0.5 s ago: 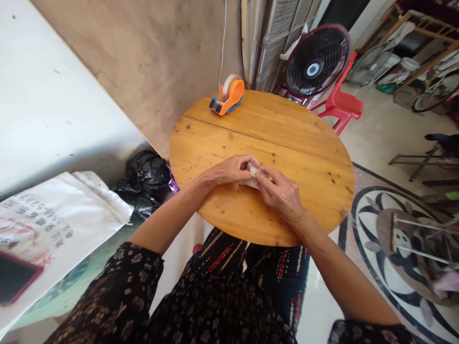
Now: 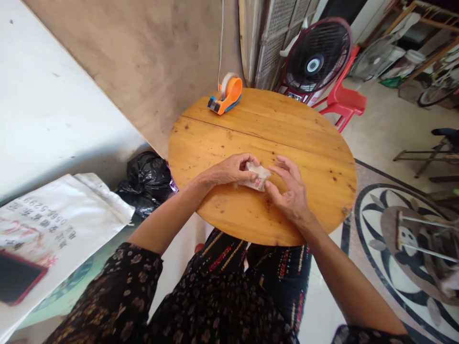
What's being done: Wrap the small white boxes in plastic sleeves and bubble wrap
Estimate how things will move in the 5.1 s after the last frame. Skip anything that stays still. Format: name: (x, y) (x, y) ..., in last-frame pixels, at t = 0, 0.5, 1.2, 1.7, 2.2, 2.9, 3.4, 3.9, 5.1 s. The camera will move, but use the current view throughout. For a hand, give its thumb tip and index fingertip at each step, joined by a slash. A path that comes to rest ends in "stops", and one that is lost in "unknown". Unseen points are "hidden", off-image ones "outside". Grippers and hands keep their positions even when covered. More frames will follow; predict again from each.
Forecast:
left hand: (258, 178)/(258, 168) (256, 166)/(256, 157) (251, 162)/(251, 158) (251, 161)/(249, 158) (251, 165)/(250, 158) (246, 175)/(254, 156) (242, 179)/(254, 156) (246, 177)/(255, 158) (244, 176)/(261, 162)
right hand: (266, 183)/(264, 168) (255, 178)/(257, 162) (259, 176)/(266, 159) (255, 180)/(263, 158) (256, 179)/(262, 159) (264, 179)/(264, 161) (267, 181)/(264, 162) (265, 178)/(264, 161) (261, 179)/(262, 160)

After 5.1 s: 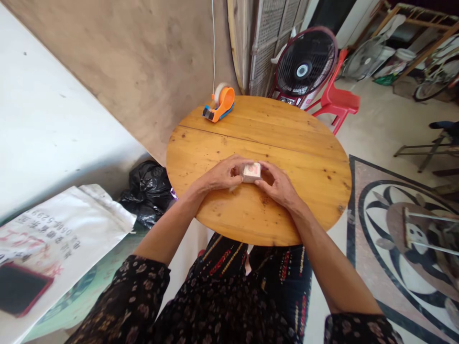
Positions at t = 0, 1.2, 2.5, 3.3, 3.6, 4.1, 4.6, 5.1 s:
left hand: (238, 179)/(254, 165) (241, 178)/(247, 155) (236, 180)/(246, 154) (236, 180)/(248, 153) (233, 171)/(243, 161) (235, 173)/(247, 170) (236, 176)/(249, 166) (240, 177)/(249, 166)

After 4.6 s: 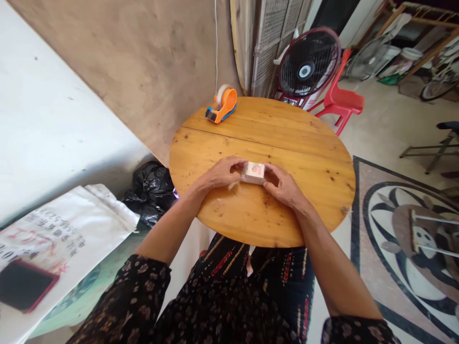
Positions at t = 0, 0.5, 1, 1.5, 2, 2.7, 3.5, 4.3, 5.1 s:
left hand: (237, 176)/(251, 166) (242, 178)/(251, 166) (244, 178)/(252, 170) (244, 179)/(253, 164) (248, 178)/(252, 172) stops
right hand: (265, 183)/(260, 165) (262, 183)/(260, 165) (260, 181)/(259, 167) (259, 183)/(260, 163) (257, 181)/(258, 166) (263, 176)/(262, 162) (270, 167)/(265, 165) (255, 168)/(254, 164) (258, 168)/(257, 166)

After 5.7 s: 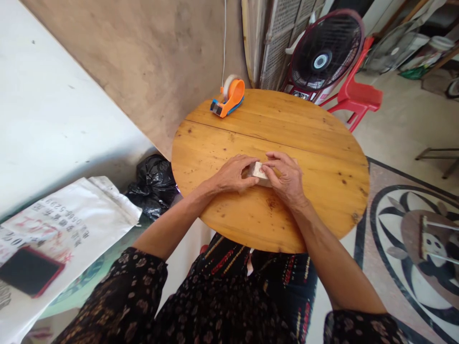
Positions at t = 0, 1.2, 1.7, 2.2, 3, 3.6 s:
left hand: (258, 181)/(260, 163) (249, 176)/(257, 171) (244, 175)/(252, 172) (245, 176)/(250, 177) (252, 173)/(256, 168) (261, 180)/(259, 163)
right hand: (263, 167)/(261, 167) (273, 180)/(267, 180) (275, 182)/(271, 167) (271, 182)/(266, 170) (267, 171)/(264, 167) (270, 161)/(267, 164)

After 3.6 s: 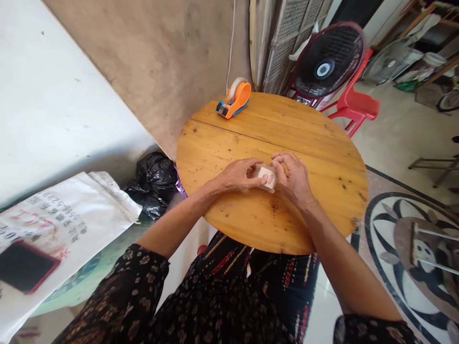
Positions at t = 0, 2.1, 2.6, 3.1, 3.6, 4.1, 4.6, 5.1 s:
bubble wrap sheet: (267, 179) (274, 163) (273, 168) (278, 169) (276, 166) (269, 167) (272, 171) (270, 172)
left hand: (266, 181)/(263, 164) (265, 172)/(269, 168) (268, 176)/(270, 168) (265, 175)/(265, 153) (269, 182)/(270, 166) (239, 159)/(243, 157) (255, 162)/(259, 153) (248, 152)/(257, 156)

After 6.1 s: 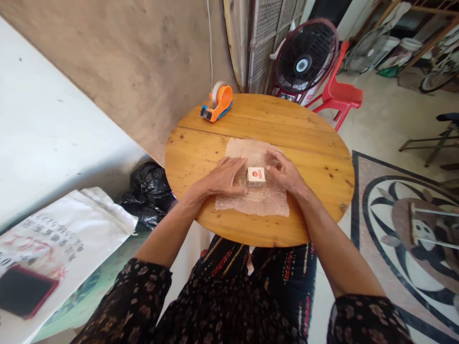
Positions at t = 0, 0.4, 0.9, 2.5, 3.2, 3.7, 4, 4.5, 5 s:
small white box with red logo: (256, 176) (256, 176) (256, 176) (299, 146) (303, 157) stops
left hand: (246, 192)/(249, 160) (246, 188)/(245, 159) (245, 187)/(247, 165) (247, 190)/(249, 166) (248, 189)/(248, 168) (247, 189)/(248, 165) (247, 181)/(245, 165) (241, 178)/(242, 170) (248, 167)/(250, 157)
right hand: (265, 168)/(264, 152) (266, 168)/(264, 152) (268, 168)/(260, 159) (292, 150)/(296, 143) (272, 178)/(265, 179) (265, 167)/(265, 151) (266, 164)/(266, 155) (266, 165)/(265, 155) (268, 163)/(269, 154)

